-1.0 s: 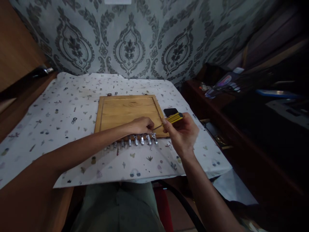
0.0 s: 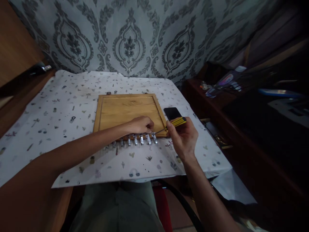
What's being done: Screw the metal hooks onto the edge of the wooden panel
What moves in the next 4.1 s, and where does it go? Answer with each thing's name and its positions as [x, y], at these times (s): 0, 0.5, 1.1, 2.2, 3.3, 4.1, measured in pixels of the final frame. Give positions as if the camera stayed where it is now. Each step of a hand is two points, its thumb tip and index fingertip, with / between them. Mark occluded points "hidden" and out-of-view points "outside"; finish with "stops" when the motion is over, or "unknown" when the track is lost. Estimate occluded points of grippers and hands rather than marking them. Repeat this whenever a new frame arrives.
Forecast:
yellow and black screwdriver: [171, 124] [171, 124] [172, 124] [168, 123] [169, 122] [161, 126]
right hand: [165, 122]/[173, 127] [166, 121]/[173, 126] [166, 121]/[172, 125] [156, 117]/[159, 118] [188, 99]/[166, 112] [170, 98]/[172, 123]

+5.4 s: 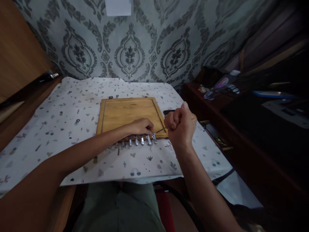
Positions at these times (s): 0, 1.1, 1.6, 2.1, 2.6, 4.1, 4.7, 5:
yellow and black screwdriver: [167, 127] [168, 130] [181, 131] [176, 124] [169, 122] [160, 129] [163, 125] [160, 126]
right hand: [183, 99]/[179, 125] [178, 104]/[177, 127] [171, 119]/[171, 134] [197, 107]/[176, 128] [181, 105]/[171, 126] [171, 107]/[163, 110] [170, 103]/[162, 125] [171, 101]/[165, 125]

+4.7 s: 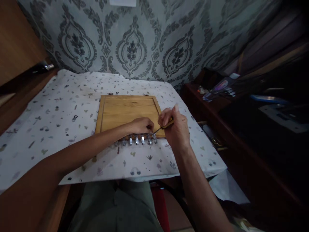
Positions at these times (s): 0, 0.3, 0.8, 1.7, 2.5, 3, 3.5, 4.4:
yellow and black screwdriver: [166, 125] [164, 126] [164, 126] [174, 125] [170, 124] [164, 125] [164, 128] [166, 128]
right hand: [176, 103]/[165, 125] [177, 101]/[167, 125] [181, 103]/[167, 126] [194, 105]/[175, 128] [192, 103]/[174, 127] [163, 108]/[159, 126] [170, 106]/[175, 128] [181, 104]/[174, 129]

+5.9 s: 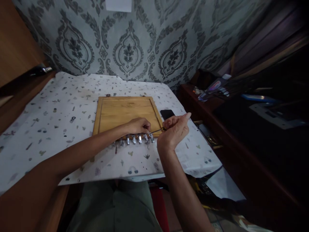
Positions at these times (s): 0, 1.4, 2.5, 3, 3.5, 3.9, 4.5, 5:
yellow and black screwdriver: [168, 126] [174, 129] [159, 127] [159, 127] [167, 124] [166, 125] [168, 125] [179, 130]
right hand: [193, 110]/[175, 127] [193, 109]/[179, 132] [162, 107]/[167, 129] [162, 109]/[165, 130] [179, 104]/[169, 118] [180, 103]/[168, 120] [186, 107]/[171, 119] [197, 108]/[178, 124]

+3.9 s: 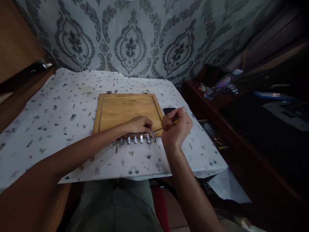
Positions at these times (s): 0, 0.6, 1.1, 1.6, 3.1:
yellow and black screwdriver: [169, 124] [171, 125] [184, 130] [181, 141] [183, 141]
right hand: [186, 101]/[172, 119] [193, 105]/[175, 118] [205, 106]/[183, 124] [188, 119]/[179, 133] [192, 119]/[182, 133]

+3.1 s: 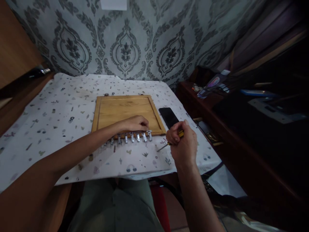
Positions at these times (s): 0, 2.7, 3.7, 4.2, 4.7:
yellow and black screwdriver: [175, 137] hidden [185, 131] [174, 125] [179, 126]
left hand: [146, 130]/[144, 132] [95, 93]/[94, 92] [82, 104]/[82, 104] [84, 106]/[83, 105] [81, 101]/[81, 101]

